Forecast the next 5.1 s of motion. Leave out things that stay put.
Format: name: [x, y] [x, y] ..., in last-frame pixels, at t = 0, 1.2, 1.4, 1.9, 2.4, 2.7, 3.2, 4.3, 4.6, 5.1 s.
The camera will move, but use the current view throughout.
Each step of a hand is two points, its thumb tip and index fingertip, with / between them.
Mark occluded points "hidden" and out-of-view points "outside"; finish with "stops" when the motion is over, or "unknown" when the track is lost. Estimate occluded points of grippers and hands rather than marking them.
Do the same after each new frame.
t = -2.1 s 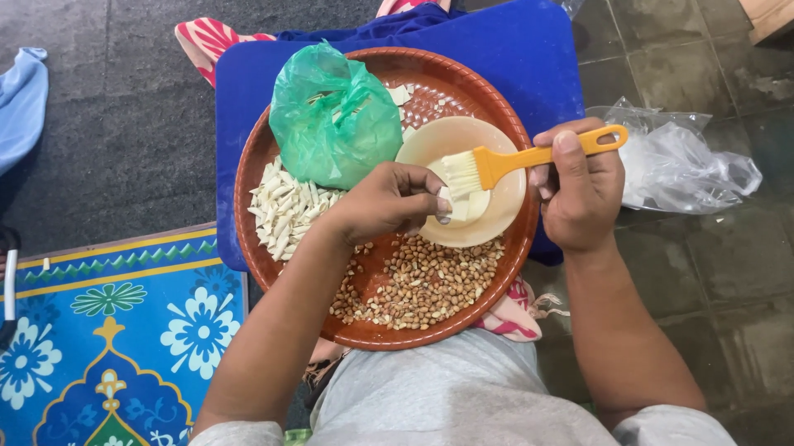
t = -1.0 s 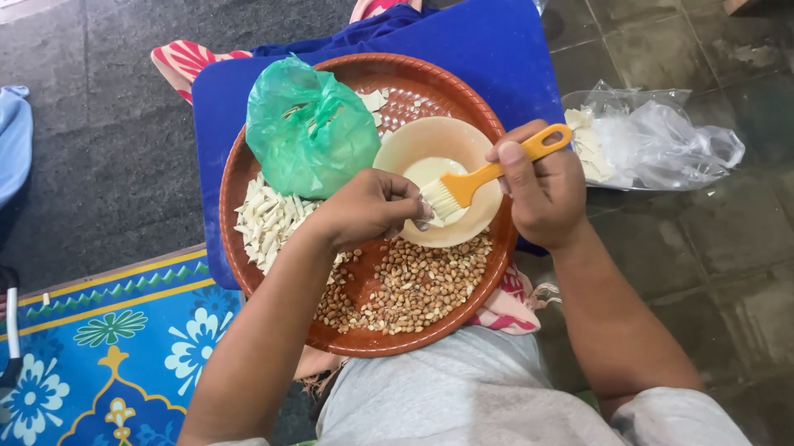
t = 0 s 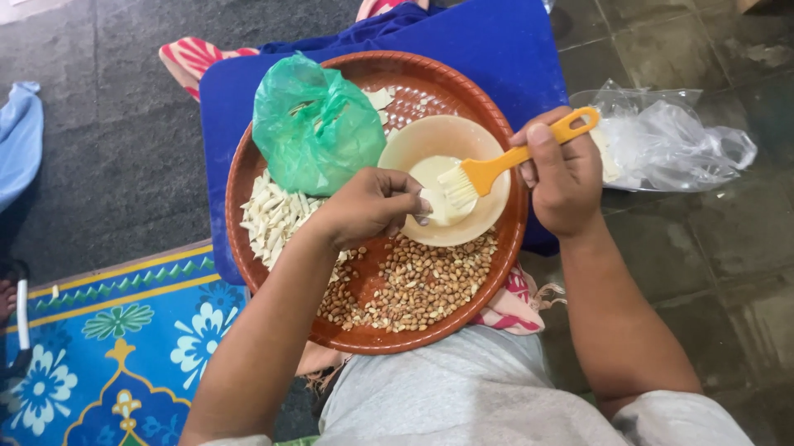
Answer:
orange pastry brush: [512, 159] [496, 161] [482, 163] [471, 159] stops
left hand: [414, 209]/[420, 209] [416, 210]/[420, 208] [415, 209]/[416, 208] [417, 203]/[416, 205] [425, 210]/[422, 209] [423, 210]/[424, 205] [430, 219]/[429, 211] [422, 219]/[423, 210] stops
right hand: [540, 127]/[516, 144] [514, 135]/[493, 156] [490, 149]/[486, 150] [454, 204]/[456, 194] [427, 218]/[426, 207] [429, 213]/[429, 206] [436, 210]/[438, 204] [429, 218]/[430, 209] [426, 219]/[435, 211] [431, 216]/[439, 211]

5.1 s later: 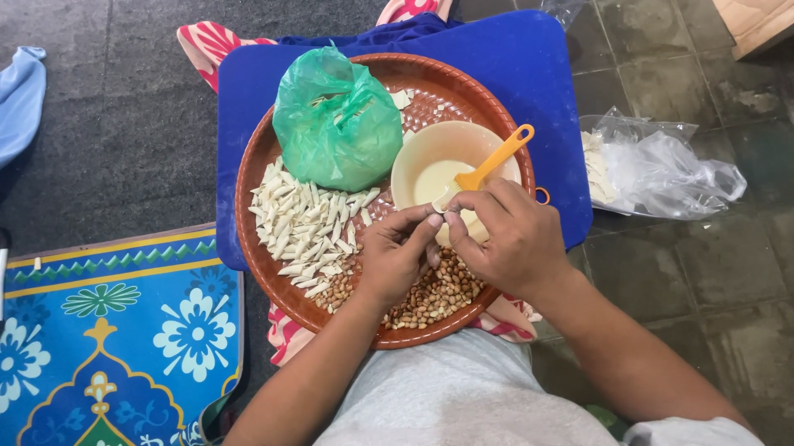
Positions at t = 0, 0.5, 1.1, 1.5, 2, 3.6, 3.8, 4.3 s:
small square dough wrapper: [443, 202] [442, 205] [442, 210] [440, 208] [436, 202] [449, 214] [449, 215] [440, 218]
left hand: [433, 220]/[438, 207] [439, 220]/[440, 209] [439, 221]/[440, 211] [440, 219]/[437, 210] [442, 210]/[435, 200] [446, 220]/[439, 218] [440, 221]/[438, 224] [418, 215]/[425, 216]
right hand: [451, 211]/[459, 207] [450, 213]/[458, 204] [454, 216]/[457, 205] [455, 214]/[451, 209] [459, 224]/[440, 205] [471, 228]/[459, 214] [469, 231]/[458, 217] [466, 233]/[455, 221]

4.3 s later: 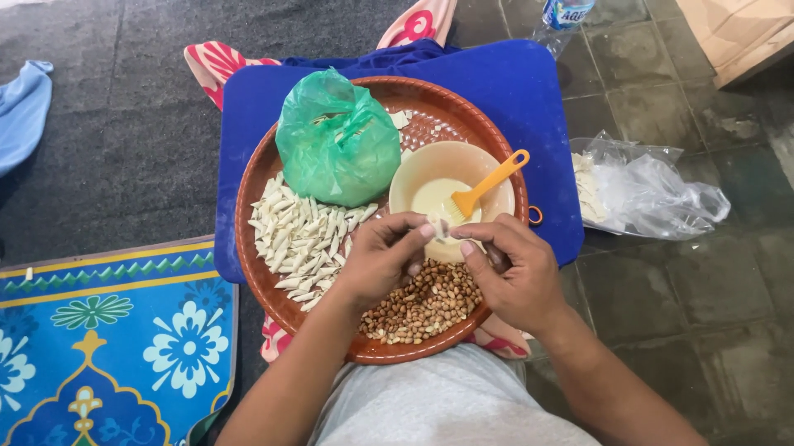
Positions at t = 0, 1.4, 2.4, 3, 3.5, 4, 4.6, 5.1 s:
small square dough wrapper: [440, 230] [260, 213] [278, 202] [279, 203] [267, 169] hidden hidden hidden
left hand: [419, 227]/[425, 228] [260, 216]/[267, 211] [276, 205]/[279, 204] [279, 212]/[282, 210] [257, 176]/[260, 174] [268, 174]/[265, 173] [269, 190]/[275, 190] [301, 214]/[305, 212]
right hand: [465, 245]/[456, 233] [479, 301]/[477, 291] [541, 251]/[556, 232] [540, 253]/[553, 238] [535, 246]/[551, 239] [529, 245]/[551, 241] stops

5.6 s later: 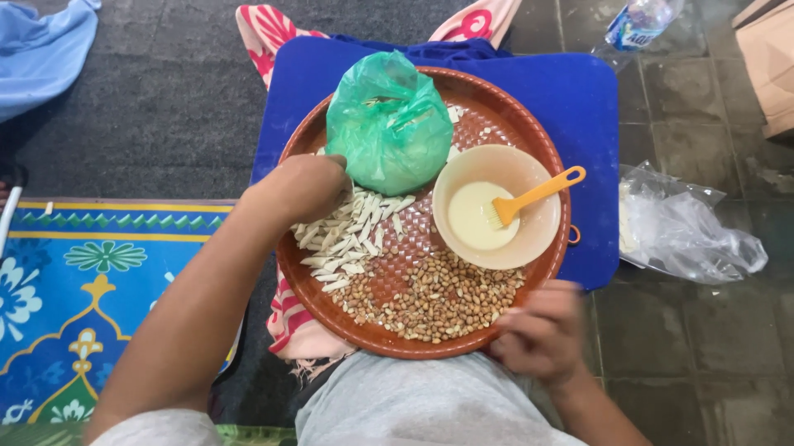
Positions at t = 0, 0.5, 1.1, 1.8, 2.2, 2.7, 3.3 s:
left hand: [337, 195]/[334, 199] [392, 288]/[400, 277] [419, 317]/[422, 307] [383, 147]/[405, 127] [391, 140]/[415, 133] [390, 138]/[386, 140] [391, 143]/[395, 141]
right hand: [492, 323]/[484, 321] [470, 351]/[472, 353] [472, 325]/[467, 322] [443, 327]/[437, 297] [448, 326]/[438, 305] [447, 327]/[439, 314] [447, 325]/[441, 316]

